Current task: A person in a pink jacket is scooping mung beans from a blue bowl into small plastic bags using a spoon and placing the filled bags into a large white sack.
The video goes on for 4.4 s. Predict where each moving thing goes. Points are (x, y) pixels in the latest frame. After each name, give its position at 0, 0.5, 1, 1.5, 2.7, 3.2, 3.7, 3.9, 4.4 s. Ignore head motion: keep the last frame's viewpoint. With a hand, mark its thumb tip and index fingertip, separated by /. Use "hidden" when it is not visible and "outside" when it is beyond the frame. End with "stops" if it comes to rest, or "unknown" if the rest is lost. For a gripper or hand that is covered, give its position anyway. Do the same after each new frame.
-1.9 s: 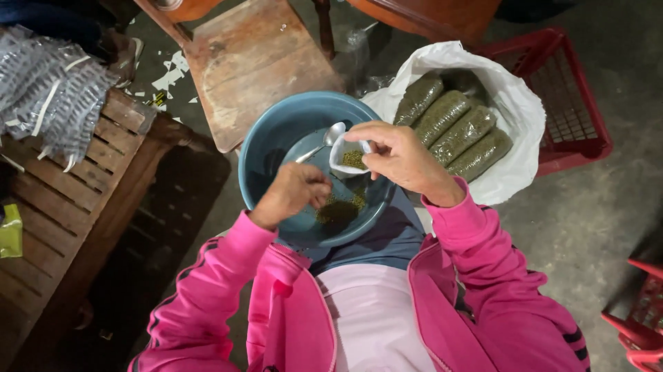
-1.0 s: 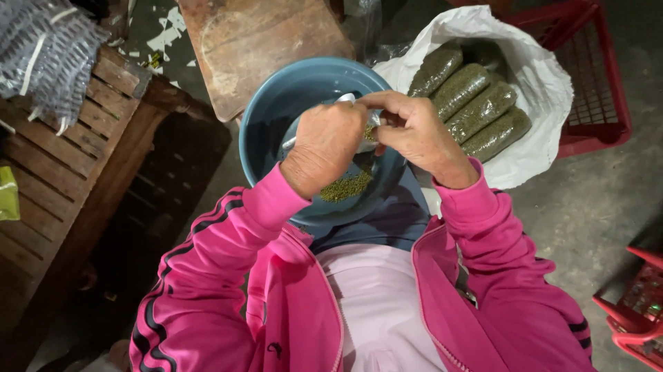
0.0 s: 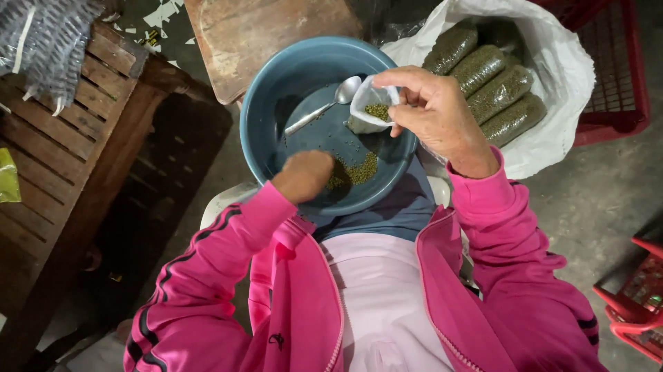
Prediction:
small clear plastic bag of mung beans: (372, 109) (374, 109) (372, 116) (369, 120) (374, 110) (375, 110) (374, 113) (374, 116) (369, 123)
left hand: (316, 178)/(318, 178) (355, 178)/(363, 177) (349, 169)/(350, 173) (349, 134)/(348, 131) (305, 164)/(313, 159) (341, 170)/(349, 162) (352, 179)/(354, 182) (346, 171)/(344, 173) (354, 136)/(355, 126)
right hand: (393, 111)/(373, 86) (396, 115)/(376, 83) (390, 124)/(366, 94) (390, 126)/(365, 96) (393, 116)/(372, 87) (393, 115)/(372, 86) (397, 120)/(378, 87) (392, 124)/(369, 91) (385, 127)/(360, 94)

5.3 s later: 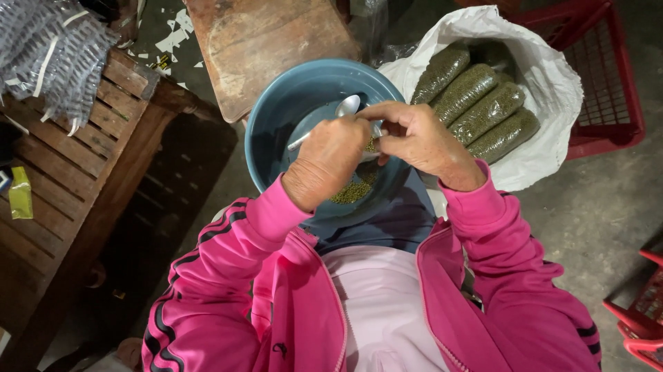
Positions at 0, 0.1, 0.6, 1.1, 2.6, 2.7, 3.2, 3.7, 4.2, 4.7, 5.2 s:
small clear plastic bag of mung beans: (373, 144) (376, 144) (378, 140) (370, 131) (368, 137) (369, 137) (363, 136) (362, 136) (376, 134) (354, 125) (351, 133)
left hand: (351, 135)/(355, 138) (353, 138)/(357, 145) (355, 138)/(359, 147) (345, 131)/(353, 135) (337, 197)/(337, 210) (335, 197)/(334, 210) (337, 190)/(339, 188) (356, 134)/(358, 126) (359, 122)/(365, 124) (354, 161)/(342, 162) (356, 190)/(360, 192)
right hand: (374, 144)/(355, 116) (368, 145)/(352, 118) (374, 142)/(356, 115) (383, 123)/(366, 107) (390, 132)/(363, 119) (390, 131)/(361, 118) (378, 132)/(360, 114) (375, 133)/(356, 109) (377, 125)/(361, 100) (375, 121)/(356, 99) (371, 132)/(346, 112)

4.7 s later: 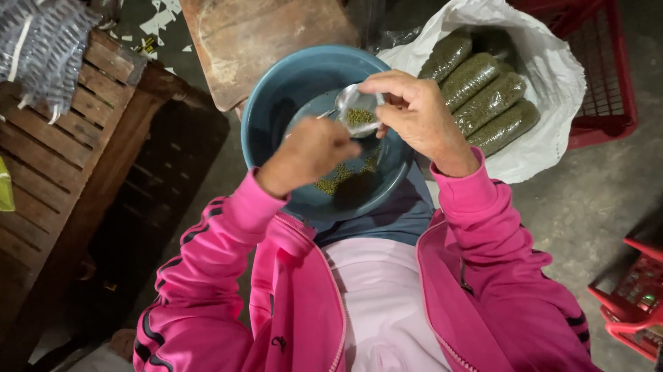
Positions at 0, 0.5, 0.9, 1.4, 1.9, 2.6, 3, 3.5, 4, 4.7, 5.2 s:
small clear plastic bag of mung beans: (359, 114) (357, 123) (349, 116) (347, 120) (360, 117) (353, 115) (356, 116) (356, 117) (348, 114) (343, 110) (348, 106)
left hand: (357, 151)/(344, 152) (357, 181)/(361, 183) (349, 170)/(351, 174) (343, 140)/(342, 139) (347, 103)/(350, 106) (345, 104)/(346, 97) (355, 123)/(347, 127) (346, 106)/(344, 99) (336, 106)/(330, 107) (326, 95)/(314, 70) (335, 101)/(321, 83)
right hand: (381, 110)/(362, 87) (377, 121)/(352, 101) (370, 114)/(342, 91) (363, 116)/(337, 100) (363, 99)/(342, 75) (373, 122)/(369, 112) (374, 106)/(363, 89) (376, 100)/(371, 87) (354, 104)/(356, 86) (362, 110)/(349, 100) (364, 103)/(345, 85)

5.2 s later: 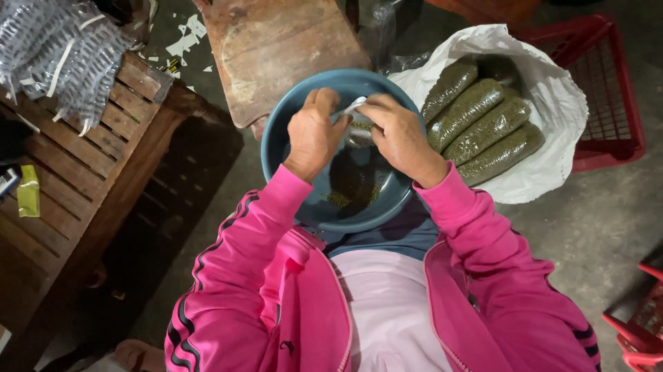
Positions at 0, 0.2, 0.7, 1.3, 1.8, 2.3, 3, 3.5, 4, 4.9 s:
left hand: (347, 121)/(334, 105) (353, 116)/(348, 114) (360, 135)/(344, 141) (348, 119)/(345, 101) (319, 191)/(325, 180) (356, 192)/(360, 192) (355, 143)/(352, 139) (355, 110)/(363, 115) (321, 192)/(327, 173) (366, 200)/(366, 204)
right hand: (374, 123)/(356, 107) (381, 126)/(381, 106) (367, 113)/(367, 106) (374, 129)/(354, 116) (380, 129)/(360, 114) stops

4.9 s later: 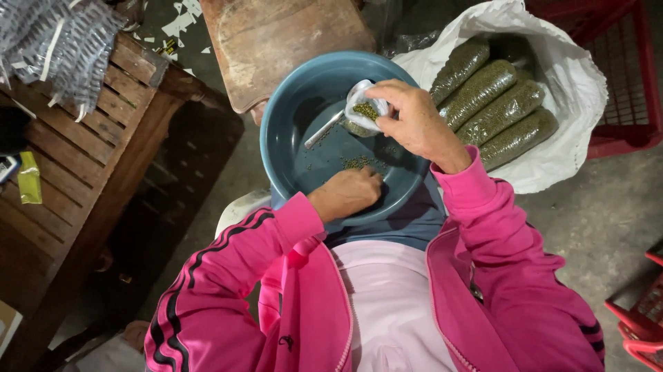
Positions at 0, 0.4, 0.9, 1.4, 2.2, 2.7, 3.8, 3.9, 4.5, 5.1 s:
small clear plastic bag of mung beans: (364, 112) (362, 113) (369, 114) (375, 116) (368, 106) (367, 107) (367, 110) (365, 110) (375, 114) (374, 102)
left hand: (369, 189)/(368, 192) (356, 158)/(356, 155) (364, 97)/(368, 90) (351, 103)/(357, 105) (330, 138)/(337, 135) (345, 166)/(356, 166) (351, 163)/(350, 159) (348, 155)/(349, 150) (358, 98)/(374, 91) (337, 115)/(359, 116)
right hand: (382, 120)/(363, 94) (379, 113)/(360, 96) (377, 111)/(362, 88) (369, 113)/(358, 93) (388, 104)/(371, 82) (388, 106)/(371, 84) (384, 107)/(359, 92) (383, 110)/(363, 86) (379, 113)/(364, 86) (386, 105)/(369, 81)

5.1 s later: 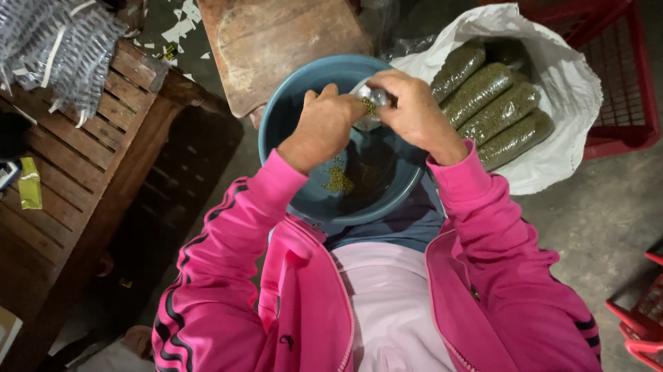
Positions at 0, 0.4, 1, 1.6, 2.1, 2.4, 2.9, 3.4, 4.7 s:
left hand: (334, 119)/(355, 119) (341, 203)/(346, 215) (330, 198)/(326, 204) (357, 183)/(359, 169) (352, 170)/(356, 174) (345, 162)/(345, 154) (355, 101)/(357, 94) (340, 115)/(355, 107) (371, 180)/(377, 177)
right hand: (381, 109)/(364, 85) (386, 108)/(369, 84) (386, 111)/(366, 91) (386, 112)/(365, 90) (378, 109)/(362, 104) (381, 110)/(355, 97) (374, 111)/(352, 93) (383, 103)/(355, 85) (385, 104)/(360, 87)

